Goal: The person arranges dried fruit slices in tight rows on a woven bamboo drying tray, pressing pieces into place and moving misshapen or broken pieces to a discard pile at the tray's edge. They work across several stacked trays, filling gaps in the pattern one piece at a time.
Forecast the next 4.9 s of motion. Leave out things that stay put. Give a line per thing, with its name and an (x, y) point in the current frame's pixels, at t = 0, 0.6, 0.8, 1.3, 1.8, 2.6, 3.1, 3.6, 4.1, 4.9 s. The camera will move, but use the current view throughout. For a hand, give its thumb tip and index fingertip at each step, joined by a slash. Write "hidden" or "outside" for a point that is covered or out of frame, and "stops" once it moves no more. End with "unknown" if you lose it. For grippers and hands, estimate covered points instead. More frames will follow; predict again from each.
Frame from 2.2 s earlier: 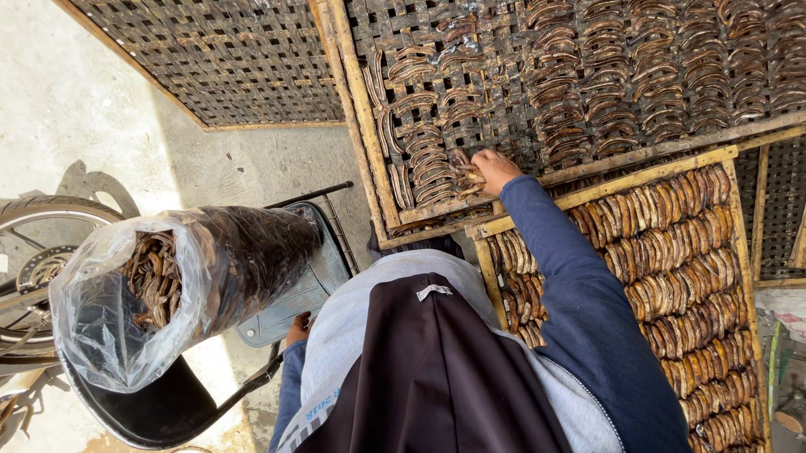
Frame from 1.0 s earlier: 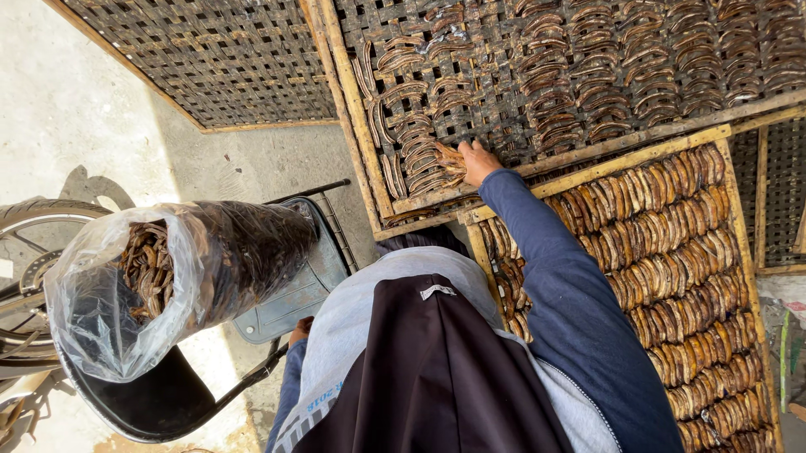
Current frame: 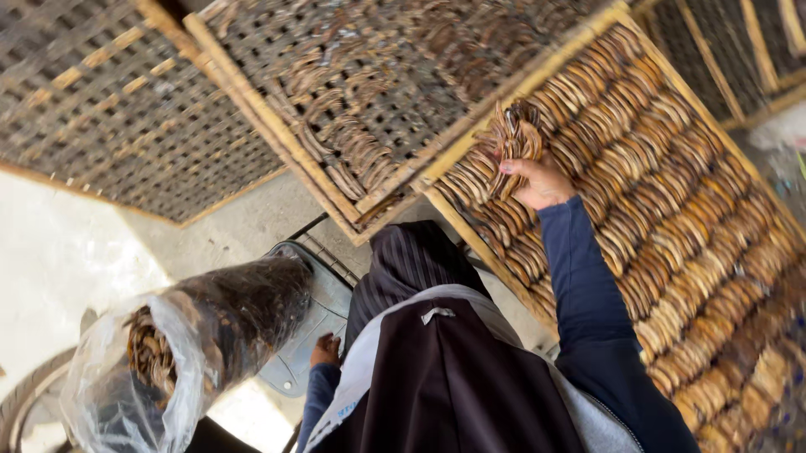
handful of dried banana slices: (516, 142) (613, 371) (655, 410) outside outside outside stops
left hand: (344, 324)/(335, 318) (392, 343)/(385, 339) (409, 320)/(402, 319) (557, 357)/(558, 352) (586, 393)/(588, 389) (680, 375)/(685, 373) (663, 369)/(668, 367) outside outside (778, 382)/(790, 383)
right hand: (507, 168)/(504, 151) (588, 369)/(587, 349) (625, 404)/(625, 383) outside outside outside outside outside outside outside

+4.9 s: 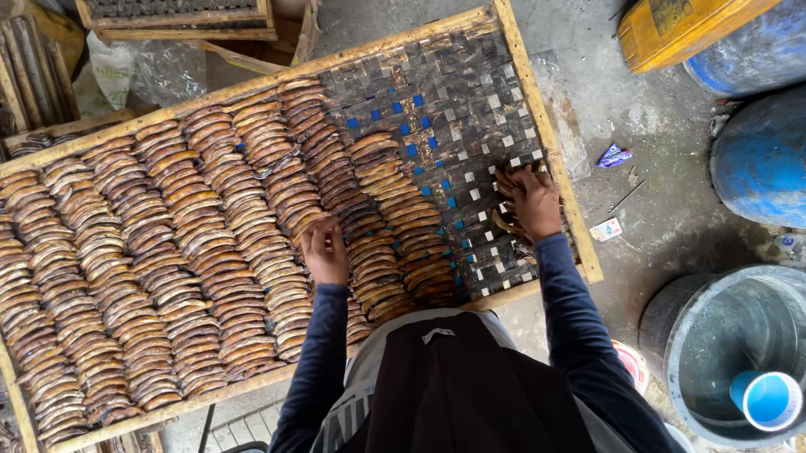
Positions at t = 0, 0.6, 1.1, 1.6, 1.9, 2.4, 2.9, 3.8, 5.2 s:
dried banana slice: hidden (524, 189) (399, 165) (364, 132) (370, 134) (370, 134) (370, 134) hidden hidden
dried banana slice: hidden hidden hidden hidden hidden hidden (500, 172) (354, 128) (364, 127)
left hand: (335, 226)/(335, 220) (421, 254)/(421, 243) (391, 171)/(392, 160) (344, 134)/(342, 130) (344, 139)/(341, 133) (380, 208)/(377, 204) (426, 206)/(426, 199) (333, 128)/(329, 124) (374, 220)/(376, 214)
right hand: (514, 186)/(514, 175) (527, 199)/(529, 194) (419, 154)/(419, 146) (375, 120)/(377, 114) (408, 137)/(409, 132) (503, 193)/(496, 183) (504, 192)/(501, 186) (366, 119)/(364, 112) (508, 178)/(512, 164)

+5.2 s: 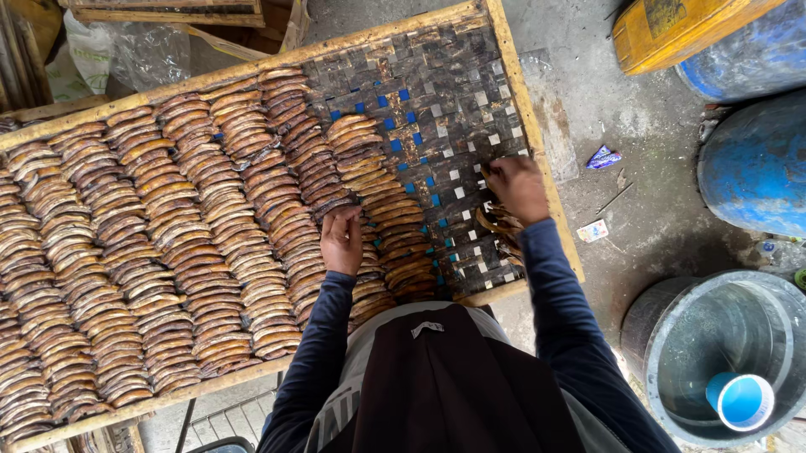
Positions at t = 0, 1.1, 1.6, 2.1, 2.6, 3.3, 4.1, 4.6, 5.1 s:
small clump of dried banana slices: (494, 174) (414, 206) (393, 230) (365, 216) (337, 209) (305, 217) stops
dried banana slice: hidden hidden hidden (379, 163) (352, 154) (338, 111) (336, 111) (341, 110) hidden
dried banana slice: hidden hidden hidden hidden hidden (325, 181) (323, 178) (322, 177) (334, 107)
left hand: (355, 216)/(356, 210) (406, 188)/(430, 187) (374, 189)/(416, 195) (370, 205)/(378, 195) (356, 215)/(348, 206) (315, 129)/(314, 125) (328, 135)/(325, 124) (304, 173)/(307, 154) (317, 114)/(312, 102)
right hand: (494, 177)/(498, 163) (414, 255)/(407, 237) (410, 205)/(408, 188) (380, 172)/(377, 164) (363, 134)/(362, 126) (346, 102)/(345, 95) (357, 103)/(354, 98) (335, 173)/(336, 156) (346, 98)/(341, 93)

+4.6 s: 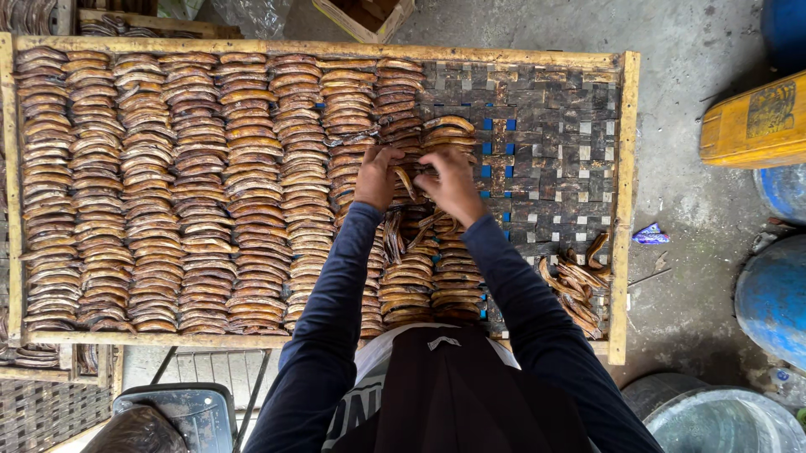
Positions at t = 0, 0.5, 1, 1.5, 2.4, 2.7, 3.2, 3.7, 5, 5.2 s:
dried banana slice: (405, 180) (445, 118) (449, 114) (451, 115) (451, 115) (451, 115) hidden hidden hidden hidden
dried banana slice: hidden hidden hidden hidden (439, 173) (435, 165) (439, 118) (446, 107) (448, 107) hidden
dried banana slice: hidden hidden hidden hidden hidden hidden hidden hidden (432, 140) (439, 109)
left hand: (388, 170)/(399, 153) (424, 118)/(425, 106) (426, 116)/(437, 103) (422, 115)/(430, 103) (427, 173)/(424, 160) (434, 164)/(436, 157) (426, 127)/(430, 116) (419, 108)/(427, 95) (425, 122)/(427, 118) (418, 99)/(418, 94)
right hand: (420, 180)/(426, 165) (459, 114)/(456, 107) (457, 104)/(460, 100) (481, 112)/(480, 96) (456, 183)/(449, 178) (439, 175)/(442, 167) (454, 111)/(455, 103) (466, 97)/(466, 93) (432, 158)/(438, 144) (460, 110)/(459, 102)

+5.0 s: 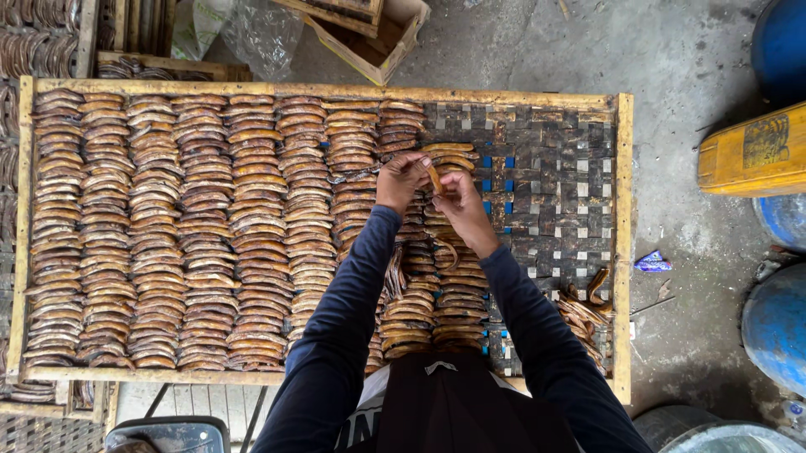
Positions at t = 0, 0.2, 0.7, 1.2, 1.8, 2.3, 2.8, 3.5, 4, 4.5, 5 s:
small clump of dried banana slices: (397, 273) (397, 273) (397, 273) (397, 273) (402, 290) (416, 284) (418, 224) (400, 259) stops
dried banana slice: (433, 177) (440, 148) (447, 137) (447, 140) (447, 140) (447, 140) (447, 140) hidden hidden hidden hidden
dried banana slice: hidden hidden hidden hidden hidden (416, 248) (434, 195) (432, 118) (444, 116) hidden hidden
left hand: (427, 161)/(428, 157) (420, 140)/(420, 134) (426, 131)/(429, 125) (364, 192)/(364, 186) (410, 264)/(401, 254) (398, 251)/(401, 242) (424, 194)/(418, 183) (406, 122)/(404, 104) (425, 119)/(421, 105) (419, 91)/(412, 82) (435, 93)/(435, 86)
right hand: (434, 197)/(439, 183) (460, 151)/(460, 143) (467, 117)/(462, 116) (418, 233)/(407, 223) (402, 261)/(401, 250) (435, 264)/(430, 248) (449, 199)/(447, 190) (438, 102)/(443, 92) (455, 109)/(463, 95) (433, 121)/(439, 92) (445, 110)/(448, 90)

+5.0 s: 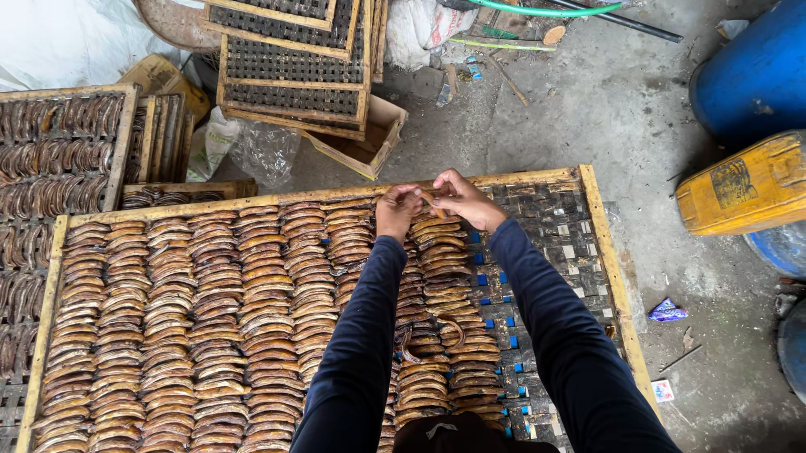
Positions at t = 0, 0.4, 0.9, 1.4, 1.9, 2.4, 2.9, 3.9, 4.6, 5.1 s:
curved dried banana slice: (455, 328) (455, 328) (455, 328) (455, 328) (456, 319) (439, 260) (430, 194) (436, 204) stops
left hand: (420, 188)/(419, 182) (419, 199)/(414, 197) (399, 221)/(400, 213) (398, 347)/(391, 339) (423, 334)/(406, 324) (425, 265)/(426, 255) (420, 196)/(415, 191) (405, 382)/(397, 373) (461, 450)/(457, 432) outside/(450, 446)
right hand: (431, 202)/(431, 185) (440, 189)/(440, 183) (469, 210)/(469, 205) (461, 347)/(460, 336) (446, 313)/(452, 308) (448, 259)/(443, 244) (441, 183)/(443, 177) (547, 370)/(544, 365) (610, 441)/(616, 428) (573, 390)/(579, 381)

